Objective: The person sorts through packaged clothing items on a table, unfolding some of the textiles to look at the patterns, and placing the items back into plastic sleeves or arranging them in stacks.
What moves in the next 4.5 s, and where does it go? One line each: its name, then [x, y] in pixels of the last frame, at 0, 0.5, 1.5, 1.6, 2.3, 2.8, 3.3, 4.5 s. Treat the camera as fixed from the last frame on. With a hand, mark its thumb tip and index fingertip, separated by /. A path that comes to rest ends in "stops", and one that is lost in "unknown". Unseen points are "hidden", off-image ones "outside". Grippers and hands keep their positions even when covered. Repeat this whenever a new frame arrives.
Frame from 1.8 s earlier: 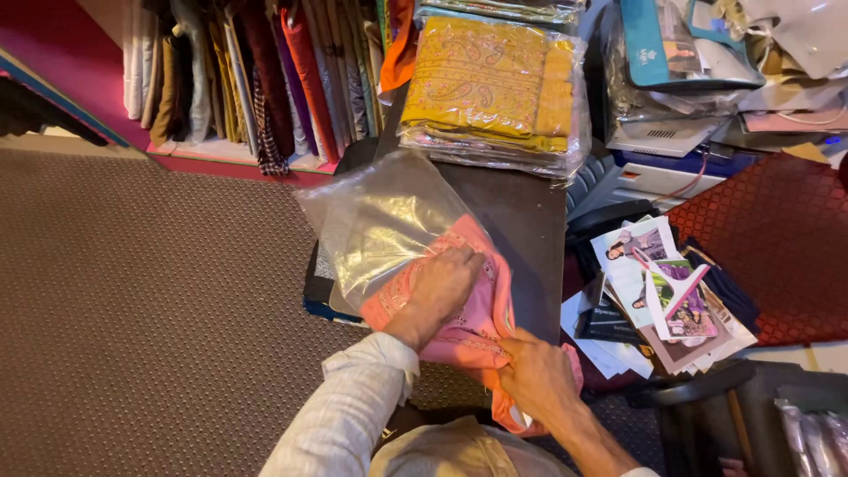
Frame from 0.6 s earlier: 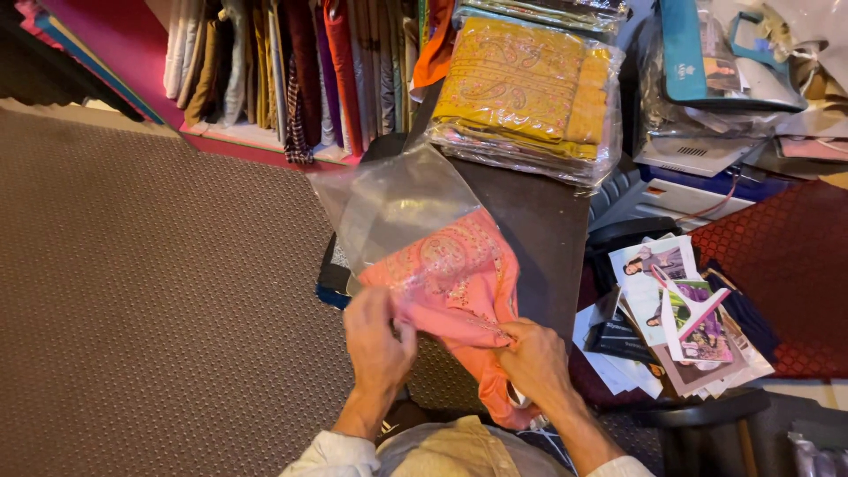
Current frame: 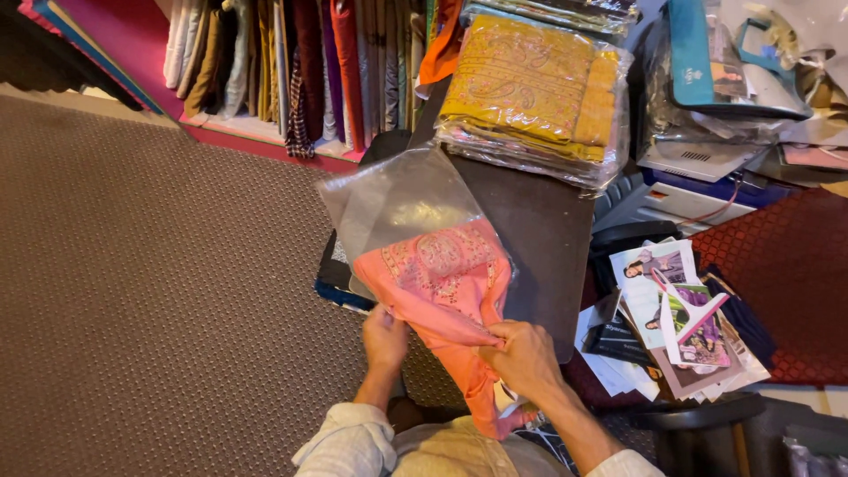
pink embroidered fabric: [448, 298] [440, 292] [466, 250] [458, 249] [469, 268] [473, 272] [475, 275] [467, 268]
clear plastic sleeve: [411, 225] [411, 229] [474, 263] [468, 264] [473, 275] [476, 278] [479, 280] [471, 274]
left hand: [406, 309]/[407, 305] [419, 326]/[416, 322] [506, 384]/[512, 377] [511, 387]/[520, 375] [477, 382]/[475, 391] [462, 393]/[467, 399] [421, 362]/[434, 356] [453, 401]/[494, 339]
right hand: [488, 349]/[509, 355] [474, 332]/[474, 332] [496, 281]/[486, 247] [488, 266]/[487, 244] [455, 313]/[455, 276] [445, 351]/[437, 298] [464, 292]/[480, 238] [489, 398]/[492, 393]

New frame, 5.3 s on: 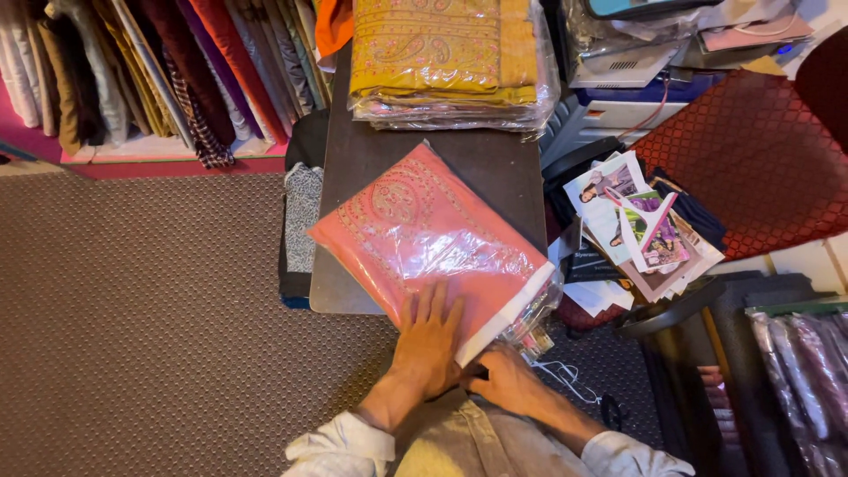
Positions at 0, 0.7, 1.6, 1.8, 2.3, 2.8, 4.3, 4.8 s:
pink embroidered fabric: [431, 249] [433, 244] [450, 237] [453, 237] [451, 236] [436, 239] [456, 244] [445, 240]
clear plastic sleeve: [436, 254] [439, 249] [455, 237] [458, 237] [456, 236] [441, 238] [461, 245] [450, 241]
left hand: [466, 355]/[461, 296] [457, 328]/[455, 285] [410, 283]/[351, 244] [422, 251]/[373, 215] [535, 266]/[520, 215] [525, 246]/[521, 215] [440, 271]/[434, 228] [540, 291]/[553, 249]
right hand: [467, 382]/[468, 378] [475, 387]/[480, 391] [532, 265]/[544, 251] [536, 252]/[539, 240] [538, 242]/[534, 240] [528, 264]/[532, 260] [568, 285]/[567, 281] [558, 280]/[556, 275]

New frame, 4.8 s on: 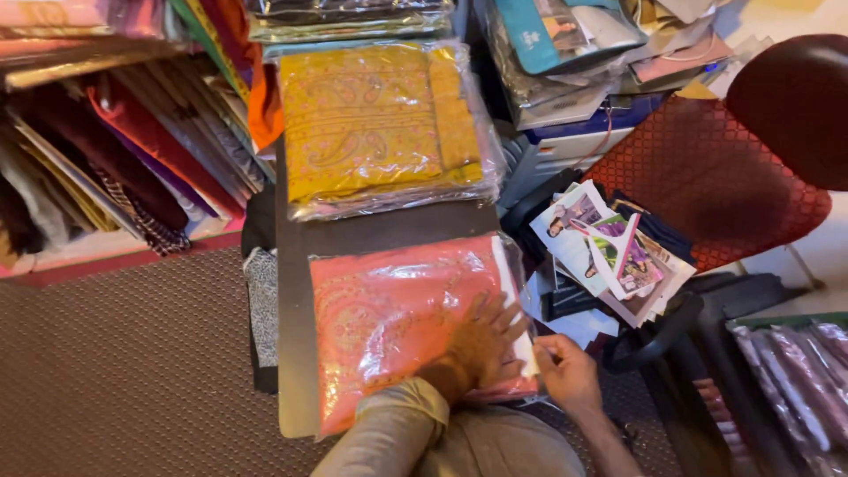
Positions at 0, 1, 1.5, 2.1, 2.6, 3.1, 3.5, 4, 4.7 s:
pink embroidered fabric: [417, 325] [419, 333] [427, 333] [438, 283] [396, 120] [400, 122] [399, 126] [407, 121] [409, 103]
clear plastic sleeve: [423, 325] [424, 333] [432, 332] [444, 282] [402, 119] [406, 122] [405, 125] [414, 120] [414, 102]
left hand: [523, 368]/[528, 318] [501, 328]/[499, 293] [354, 353]/[340, 350] [351, 333]/[335, 299] [323, 131]/[285, 92] [386, 113]/[373, 81] [386, 122]/[371, 91] [373, 163]/[360, 131] [314, 190]/[313, 170]
right hand: [539, 349]/[537, 343] [525, 358]/[526, 355] [504, 333]/[520, 333] [549, 295]/[557, 284] [496, 97]/[513, 68] [385, 127]/[396, 84] [396, 130]/[408, 86] [446, 161]/[450, 123] [334, 213]/[336, 186]

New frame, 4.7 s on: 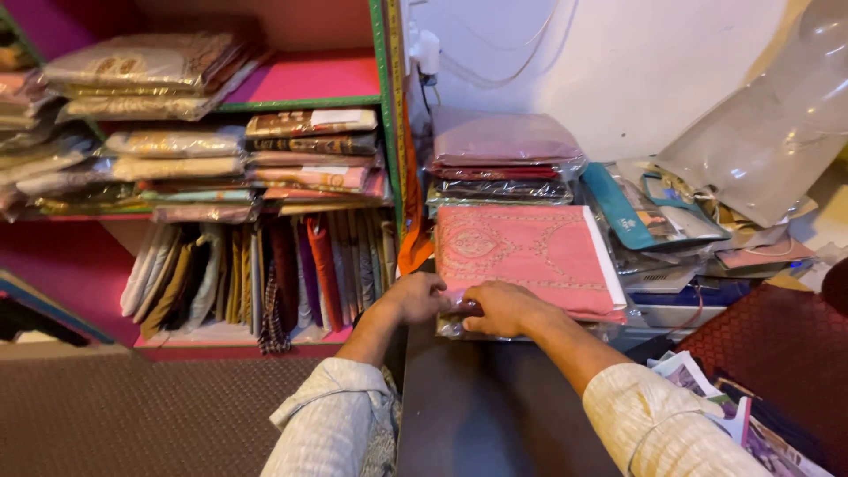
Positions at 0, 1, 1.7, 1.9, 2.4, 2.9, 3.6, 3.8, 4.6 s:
grey and brown paisley fabric: [148, 61] [148, 61] [148, 61] [148, 61] [148, 61] [161, 62] [182, 88] [176, 110] [291, 269]
clear plastic sleeve: [152, 61] [152, 61] [152, 61] [152, 61] [152, 61] [163, 59] [184, 85] [178, 107] [294, 266]
left hand: [449, 305]/[447, 291] [332, 300]/[339, 289] [210, 254]/[219, 240] [192, 223]/[192, 200] [144, 132]/[118, 96] [138, 95]/[116, 62] [129, 104]/[135, 117] [127, 146]/[124, 144] [248, 235]/[252, 210]
right hand: [466, 325]/[466, 306] [343, 319]/[344, 308] [241, 277]/[242, 265] [232, 245]/[231, 221] [211, 157]/[228, 106] [175, 106]/[226, 76] [237, 108]/[261, 110] [232, 146]/[244, 137] [332, 340]/[354, 301]

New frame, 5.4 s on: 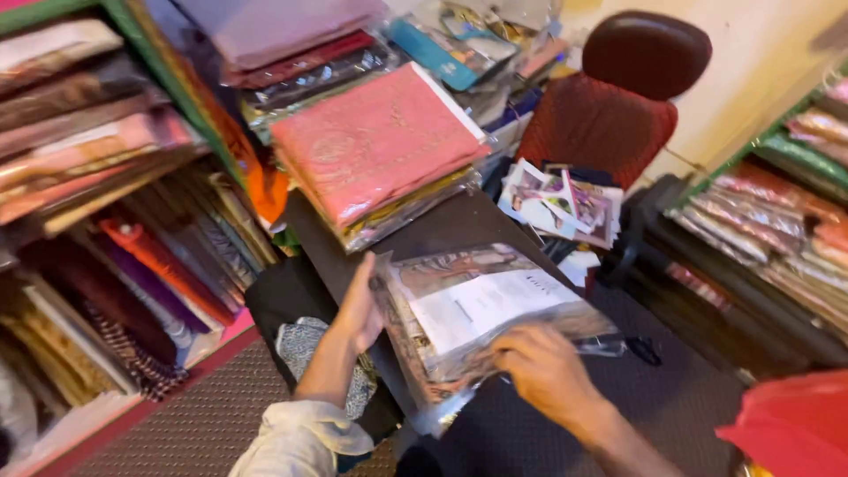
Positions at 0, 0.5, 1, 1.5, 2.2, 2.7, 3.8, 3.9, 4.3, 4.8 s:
grey and brown paisley fabric: [484, 325] [484, 315] [492, 290] [490, 296] [481, 304] [446, 325] [378, 434] [413, 402] [497, 342] [486, 347]
clear plastic sleeve: [484, 329] [486, 314] [490, 285] [487, 291] [477, 304] [475, 303] [488, 364] [496, 351] [484, 235] [484, 235]
printed product card with model photo: [477, 291] [482, 304] [485, 272] [485, 279] [475, 291] [440, 315] [398, 260] [444, 207] [464, 286] [452, 298]
left hand: [371, 255]/[413, 271] [426, 324]/[393, 286] [399, 353]/[387, 329] [418, 340]/[426, 332] [447, 327]/[421, 335] [400, 350]/[379, 355] [324, 341]/[295, 313] [360, 294]/[335, 267] [421, 329]/[402, 321] [410, 355]/[378, 347]
right hand: [508, 351]/[503, 365] [492, 354]/[499, 308] [506, 315]/[499, 271] [503, 322]/[497, 282] [536, 269]/[537, 263] [539, 266]/[543, 262] [492, 291]/[490, 264] [493, 284]/[490, 267] [519, 249]/[495, 265] [497, 302]/[505, 269]

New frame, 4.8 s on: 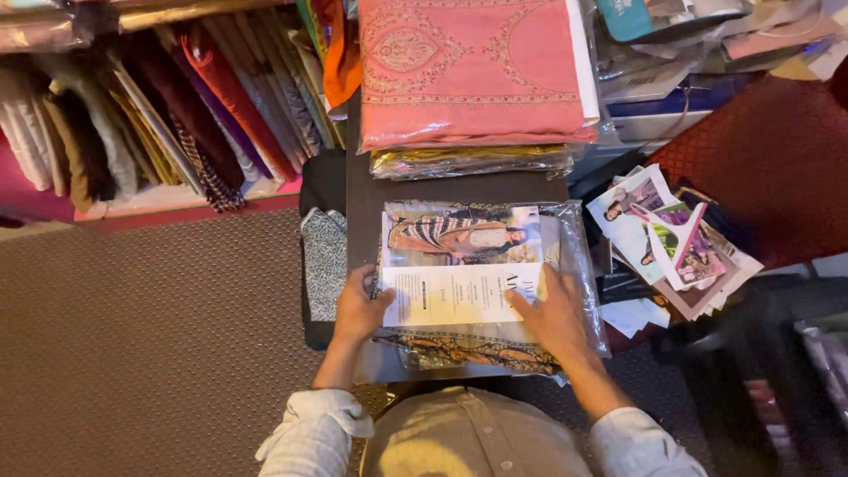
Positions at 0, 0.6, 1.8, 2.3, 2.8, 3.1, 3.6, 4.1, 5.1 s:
grey and brown paisley fabric: [466, 331] [463, 286] [446, 284] [422, 286] [428, 289] [417, 287] [429, 286] [412, 282] [425, 281]
printed product card with model photo: [464, 265] [658, 267] [549, 279] [525, 291] [525, 259] [525, 259] [525, 259] [525, 259] hidden
left hand: [396, 293]/[375, 268] [381, 301]/[367, 288] [373, 301]/[363, 289] [345, 313]/[331, 317] [407, 306]/[403, 300] [475, 335]/[471, 325] [368, 264]/[359, 251] [453, 250]/[437, 276] [519, 280]/[500, 293]
right hand: [504, 296]/[540, 268] [674, 321]/[699, 307] [526, 305]/[526, 296] [529, 302]/[542, 281] [493, 304]/[503, 281] [459, 289]/[463, 268] [467, 294]/[469, 273] [476, 270]/[473, 282] [501, 322]/[496, 294]

